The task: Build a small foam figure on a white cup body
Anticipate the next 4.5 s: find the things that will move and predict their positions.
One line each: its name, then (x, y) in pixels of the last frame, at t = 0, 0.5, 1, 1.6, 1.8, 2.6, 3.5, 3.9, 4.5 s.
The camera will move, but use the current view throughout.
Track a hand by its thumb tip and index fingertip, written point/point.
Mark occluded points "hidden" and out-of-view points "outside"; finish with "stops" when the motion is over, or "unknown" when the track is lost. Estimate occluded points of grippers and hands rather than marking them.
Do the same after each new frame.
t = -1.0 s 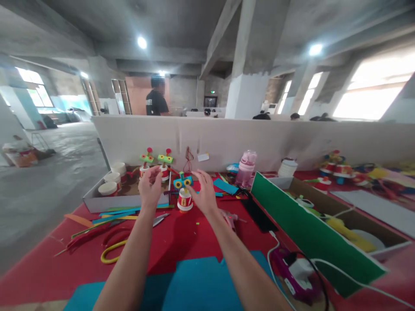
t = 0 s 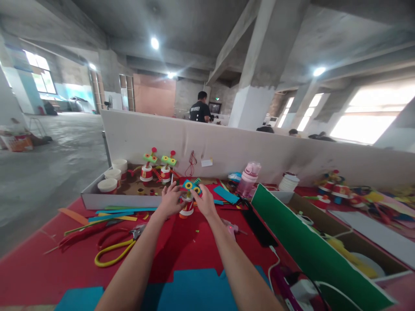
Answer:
left hand: (185, 202)/(188, 194) (185, 204)/(188, 196) (185, 203)/(189, 197) (184, 200)/(184, 190) (181, 199)/(180, 190) (182, 189)/(180, 198) (183, 222)/(180, 231) (184, 223)/(182, 232) (117, 218)/(124, 210)
right hand: (192, 189)/(195, 188) (199, 188)/(198, 192) (199, 190)/(198, 196) (198, 186)/(199, 181) (205, 185)/(204, 183) (190, 225)/(183, 236) (182, 228)/(184, 242) (183, 228)/(183, 240) (183, 226)/(182, 239)

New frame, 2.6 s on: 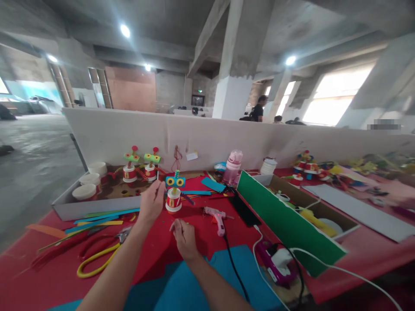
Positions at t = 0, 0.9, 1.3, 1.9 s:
left hand: (164, 185)/(163, 195) (169, 218)/(168, 227) (171, 219)/(170, 228) (98, 225)/(106, 216)
right hand: (177, 219)/(171, 232) (168, 224)/(171, 237) stops

